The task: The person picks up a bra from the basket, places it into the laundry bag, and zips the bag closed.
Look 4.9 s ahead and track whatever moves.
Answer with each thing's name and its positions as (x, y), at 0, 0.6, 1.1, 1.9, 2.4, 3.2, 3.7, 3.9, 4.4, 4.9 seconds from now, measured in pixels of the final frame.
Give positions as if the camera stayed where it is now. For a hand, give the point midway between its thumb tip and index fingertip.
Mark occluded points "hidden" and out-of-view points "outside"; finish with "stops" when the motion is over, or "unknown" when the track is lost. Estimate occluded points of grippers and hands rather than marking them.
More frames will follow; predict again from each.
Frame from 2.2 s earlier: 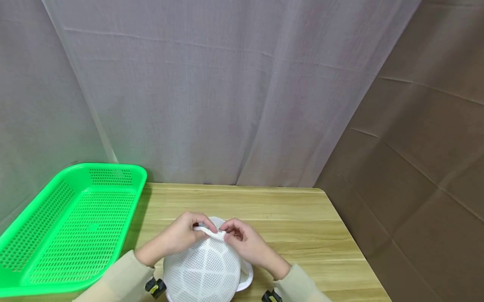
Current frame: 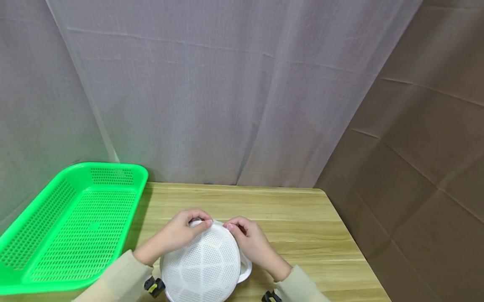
white round mesh laundry bag: (201, 264) (200, 265) (197, 261) (202, 265) (201, 265) (196, 260) (194, 257) (192, 252) (191, 249) (194, 253)
left hand: (221, 222) (218, 222) (211, 217) (222, 224) (219, 224) (212, 219) (206, 214) (201, 210) (199, 208) (210, 211)

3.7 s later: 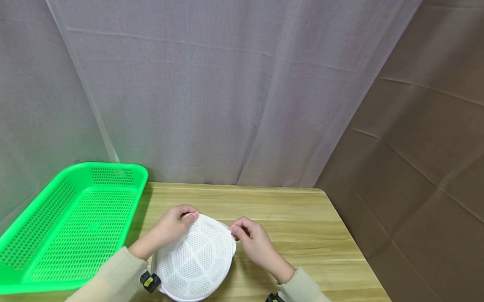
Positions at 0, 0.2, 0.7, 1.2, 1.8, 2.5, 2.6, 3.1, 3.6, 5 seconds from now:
left hand: (206, 214) (201, 210) (199, 208) (210, 211) (216, 218) (212, 219) (212, 219) (206, 214) (202, 212) (221, 213)

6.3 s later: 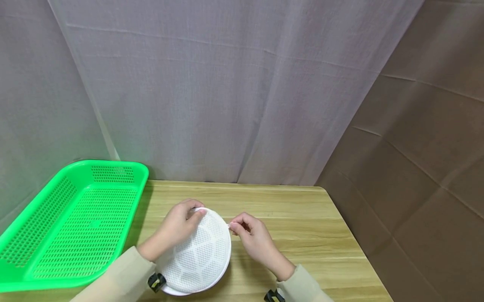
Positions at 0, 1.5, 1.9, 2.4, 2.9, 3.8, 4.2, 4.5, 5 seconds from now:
white round mesh laundry bag: (194, 251) (198, 243) (205, 239) (204, 242) (202, 252) stops
left hand: (213, 209) (202, 202) (203, 201) (208, 203) (224, 211) (219, 214) (216, 213) (213, 212) (210, 211)
right hand: (239, 225) (245, 221) (252, 213) (245, 217) (239, 218) (238, 223) stops

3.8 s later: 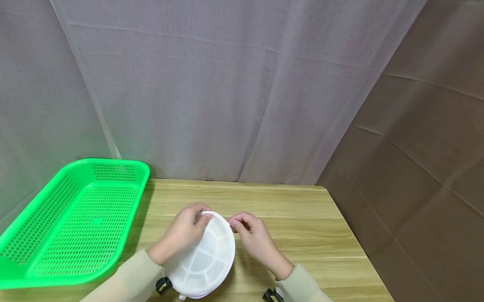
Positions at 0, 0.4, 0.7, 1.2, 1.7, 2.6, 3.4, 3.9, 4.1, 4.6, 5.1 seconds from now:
left hand: (219, 213) (217, 212) (214, 211) (211, 210) (207, 209) (201, 207) (224, 215) (223, 221) (222, 221) (220, 221) (215, 220)

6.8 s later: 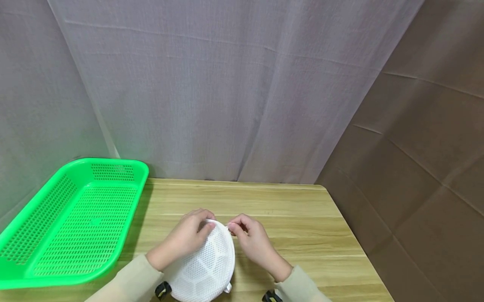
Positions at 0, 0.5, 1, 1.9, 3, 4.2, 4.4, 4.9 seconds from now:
left hand: (223, 222) (219, 219) (216, 218) (210, 214) (225, 224) stops

